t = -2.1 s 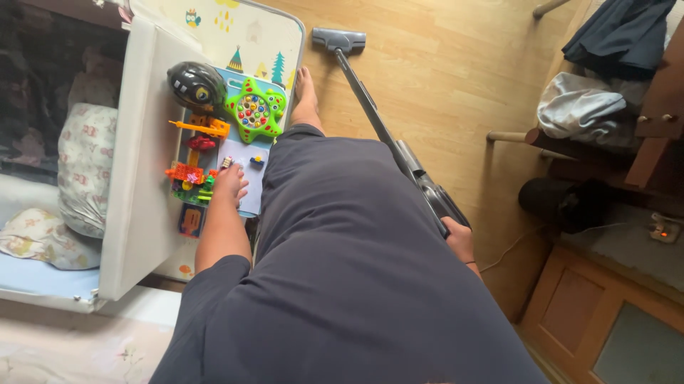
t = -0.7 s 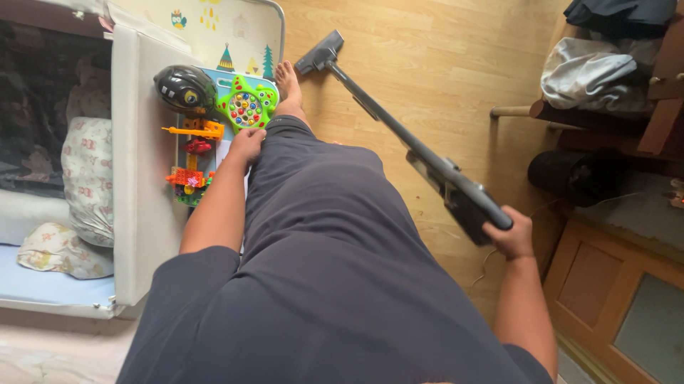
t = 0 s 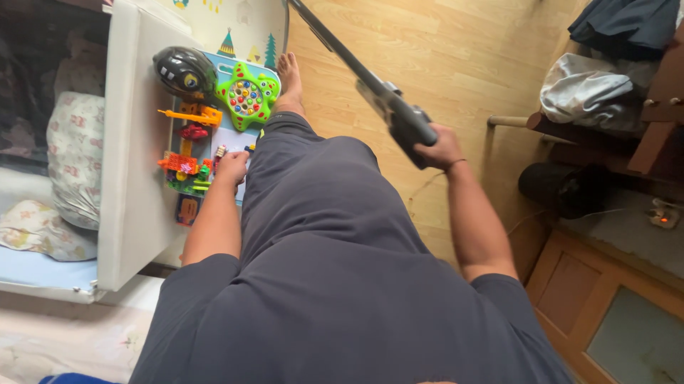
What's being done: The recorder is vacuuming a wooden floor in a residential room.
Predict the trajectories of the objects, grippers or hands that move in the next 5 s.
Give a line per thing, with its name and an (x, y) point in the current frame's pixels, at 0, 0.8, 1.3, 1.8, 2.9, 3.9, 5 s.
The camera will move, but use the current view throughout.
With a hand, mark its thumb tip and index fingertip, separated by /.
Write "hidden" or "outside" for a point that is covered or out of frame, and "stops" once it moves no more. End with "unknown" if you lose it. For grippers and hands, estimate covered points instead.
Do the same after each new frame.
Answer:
gray corded stick vacuum cleaner: (369, 81) (394, 157) (367, 114) (370, 119) (416, 147) (421, 154) (416, 142)
left hand: (249, 152)/(251, 155) (250, 141)/(249, 143) (254, 145)/(251, 146) (253, 148)/(252, 150) (242, 151)/(244, 156) (246, 140)/(241, 139) (259, 144)/(253, 143)
right hand: (416, 147)/(420, 135) (446, 232)/(449, 224) (409, 186)/(412, 175) (410, 191)/(415, 183) (482, 231)/(488, 225) (467, 230)/(474, 223) (461, 214)/(469, 208)

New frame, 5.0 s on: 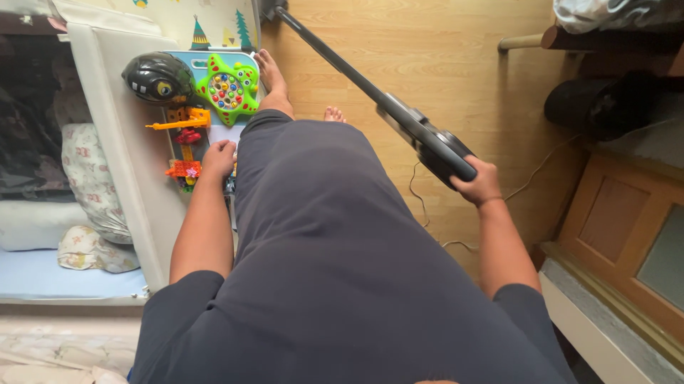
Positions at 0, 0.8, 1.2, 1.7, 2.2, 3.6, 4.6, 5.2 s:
gray corded stick vacuum cleaner: (391, 107) (404, 164) (376, 112) (422, 168) (388, 198) (338, 58) outside outside
left hand: (234, 142)/(231, 141) (248, 124)/(242, 122) (241, 140)/(232, 138) (248, 137)/(241, 136) (256, 126)/(250, 123) (227, 133)/(220, 132) outside/(151, 0) (143, 71)/(152, 79)
right hand: (452, 176)/(460, 168) (455, 249)/(463, 239) (425, 185)/(434, 181) (472, 256)/(483, 249) (418, 309)/(425, 306) (378, 143)/(384, 131) outside outside

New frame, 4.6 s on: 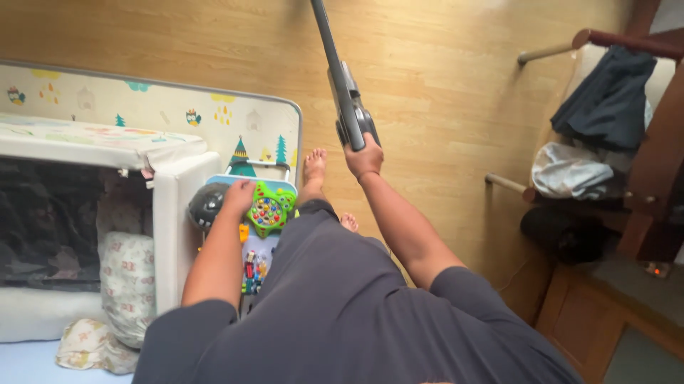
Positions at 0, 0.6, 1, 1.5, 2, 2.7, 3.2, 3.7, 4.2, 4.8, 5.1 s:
gray corded stick vacuum cleaner: (339, 77) (281, 27) (282, 25) (293, 17) (307, 71) (334, 146) (356, 179) (333, 129) (401, 199) (371, 147) (365, 85)
left hand: (255, 182)/(250, 181) (233, 234)/(234, 235) (237, 215)/(237, 215) (241, 208)/(240, 209) (244, 192)/(241, 193) (304, 159)/(304, 158) (305, 167)/(303, 166) (321, 149)/(320, 147) (347, 165)/(343, 164) (308, 154)/(305, 157) (298, 153)/(295, 157)
right hand: (348, 142)/(358, 142) (277, 97)/(286, 96) (282, 98)/(290, 97) (298, 88)/(305, 85) (325, 154)/(330, 150) (383, 234)/(385, 229) (425, 272)/(427, 262) (381, 213)/(385, 204) (461, 304)/(473, 300) (391, 232)/(401, 231) (382, 165)/(388, 162)

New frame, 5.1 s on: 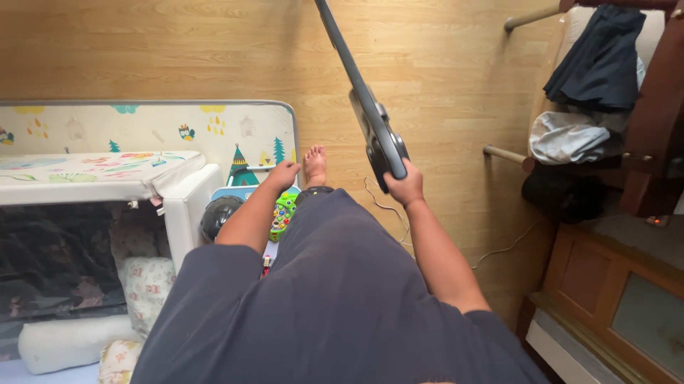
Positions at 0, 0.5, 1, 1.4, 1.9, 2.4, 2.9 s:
gray corded stick vacuum cleaner: (361, 94) (340, 31) (323, 11) (359, 17) (407, 108) (455, 222) (445, 286)
left hand: (301, 164)/(298, 167) (272, 176)/(271, 178) (264, 188)/(265, 190) (266, 182)/(267, 183) (288, 174)/(283, 173) (326, 199)/(316, 193) (345, 204)/(336, 197)
right hand: (387, 171)/(393, 167) (356, 99)/(362, 95) (331, 76)/(338, 72) (382, 86)/(389, 82) (444, 176)/(451, 172) (497, 300)/(504, 295) (477, 370)/(484, 359)

